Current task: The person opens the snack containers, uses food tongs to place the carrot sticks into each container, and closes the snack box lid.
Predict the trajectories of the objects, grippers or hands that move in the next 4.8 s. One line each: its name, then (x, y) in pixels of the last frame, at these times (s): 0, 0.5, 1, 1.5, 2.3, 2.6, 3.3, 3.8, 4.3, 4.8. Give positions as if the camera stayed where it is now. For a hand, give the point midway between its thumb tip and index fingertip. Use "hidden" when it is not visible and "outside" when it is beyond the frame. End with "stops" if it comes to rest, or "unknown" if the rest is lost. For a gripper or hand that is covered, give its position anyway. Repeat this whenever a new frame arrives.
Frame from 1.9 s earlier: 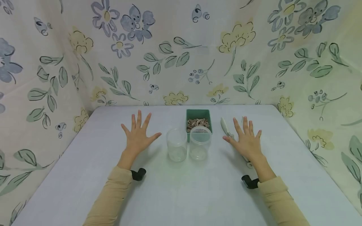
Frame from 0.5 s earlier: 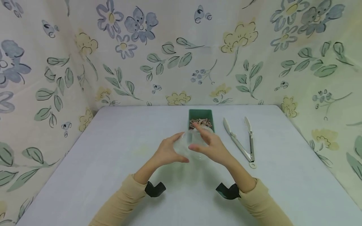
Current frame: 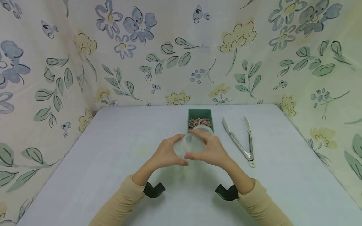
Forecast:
clear plastic jar: (184, 148) (184, 153) (184, 146) (186, 158) (184, 175) (182, 181) (178, 155) (176, 143) stops
clear round lid: (194, 143) (192, 146) (192, 142) (192, 151) (193, 162) (193, 168) (201, 150) (183, 176) (179, 174) (180, 175)
left hand: (187, 150) (188, 155) (184, 148) (189, 161) (188, 174) (189, 178) (180, 149) (176, 140) stops
right hand: (186, 144) (190, 147) (188, 142) (189, 153) (190, 163) (192, 169) (198, 149) (179, 177) (175, 174) (176, 155)

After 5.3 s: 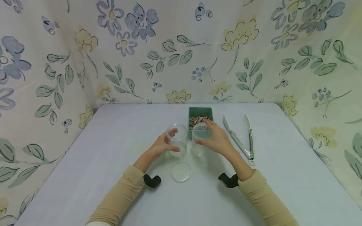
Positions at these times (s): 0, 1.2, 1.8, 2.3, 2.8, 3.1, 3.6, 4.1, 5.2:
clear plastic jar: (201, 141) (193, 163) (193, 169) (192, 146) (195, 157) (195, 154) (192, 152) (199, 170) (205, 143)
clear round lid: (202, 130) (203, 150) (206, 153) (202, 137) (206, 148) (205, 144) (205, 142) (213, 150) (209, 175)
left hand: (178, 140) (185, 143) (193, 165) (190, 148) (193, 159) (192, 155) (194, 154) (200, 165) (205, 143)
right hand: (201, 130) (202, 149) (207, 151) (203, 133) (199, 149) (205, 135) (204, 141) (213, 146) (207, 175)

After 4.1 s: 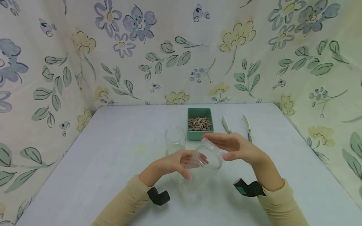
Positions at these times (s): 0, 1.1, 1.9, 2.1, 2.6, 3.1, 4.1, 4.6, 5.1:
clear plastic jar: (176, 143) (176, 143) (176, 143) (176, 143) (176, 143) (176, 143) (175, 143) (175, 142) (171, 134)
clear plastic jar: (199, 171) (205, 144) stops
clear round lid: (212, 151) (209, 176) stops
white-tipped metal tongs: (240, 133) (240, 133) (240, 133) (240, 133) (240, 133) (240, 133) (240, 138) (239, 125) (225, 119)
left hand: (200, 166) (204, 143) (203, 143) (203, 143) (194, 153) (169, 135) (177, 138) (176, 140) (170, 134)
right hand: (212, 146) (206, 176) (202, 175) (202, 175) (219, 165) (252, 128) (241, 134) (242, 123) (229, 119)

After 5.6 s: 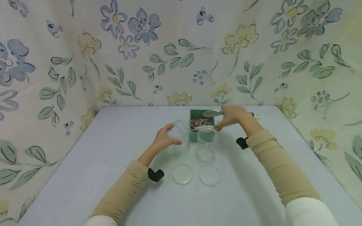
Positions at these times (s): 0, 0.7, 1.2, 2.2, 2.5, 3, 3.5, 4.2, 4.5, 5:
clear plastic jar: (178, 132) (179, 132) (178, 132) (177, 128) (180, 121) (184, 119) (183, 127) (176, 130) (179, 129) (180, 130)
white-tipped metal tongs: (222, 120) (217, 120) (219, 122) (223, 116) (225, 111) (220, 113) (213, 113) (230, 108) (224, 107) (222, 114)
bunch of brownish snack sticks: hidden hidden (197, 123) (203, 114) (202, 107) (195, 113) (185, 123) (172, 140) stops
left hand: (177, 133) (177, 133) (177, 132) (176, 128) (179, 121) (185, 120) (190, 124) (175, 127) (178, 126) (179, 126)
right hand: (220, 122) (215, 123) (216, 125) (221, 118) (224, 113) (219, 115) (209, 117) (228, 110) (222, 112) (218, 121)

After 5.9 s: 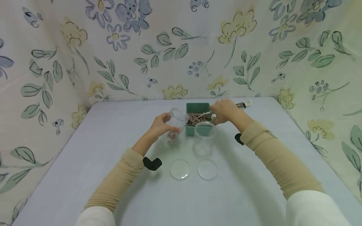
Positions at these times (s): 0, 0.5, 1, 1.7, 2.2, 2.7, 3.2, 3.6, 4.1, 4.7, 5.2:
clear plastic jar: (175, 124) (171, 124) (174, 123) (176, 123) (180, 126) (173, 131) (172, 133) (174, 132) (174, 131) (173, 129) (173, 126)
white-tipped metal tongs: (218, 114) (220, 113) (224, 108) (214, 104) (207, 109) (216, 98) (224, 105) (215, 112) (214, 115) (220, 111) (217, 103)
bunch of brownish snack sticks: (195, 119) (198, 115) (199, 110) (185, 106) (180, 121) (176, 138) (172, 140) (173, 139) (174, 139) (172, 137) (171, 136)
bunch of brownish snack sticks: hidden hidden hidden hidden hidden hidden hidden hidden (192, 116) (194, 111) (186, 102)
left hand: (176, 121) (172, 121) (175, 120) (176, 120) (184, 124) (172, 127) (172, 130) (174, 128) (174, 128) (174, 125) (174, 122)
right hand: (214, 119) (217, 115) (222, 110) (212, 107) (201, 114) (212, 100) (221, 108) (211, 113) (211, 116) (218, 114) (215, 107)

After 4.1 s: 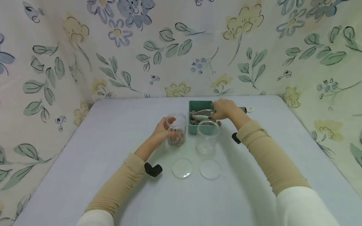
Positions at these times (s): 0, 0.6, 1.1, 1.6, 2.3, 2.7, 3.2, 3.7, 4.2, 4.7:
white-tipped metal tongs: (217, 114) (223, 110) (221, 102) (210, 114) (235, 98) (248, 101) (234, 103) (217, 102) stops
bunch of brownish snack sticks: (195, 115) (197, 110) (189, 100) (178, 126) (175, 135) stops
left hand: (177, 127) (176, 123) (176, 120) (181, 127) (172, 125) (192, 135) (204, 137) stops
right hand: (215, 114) (221, 113) (219, 105) (208, 119) (233, 101) (245, 102) (229, 104) (213, 107) stops

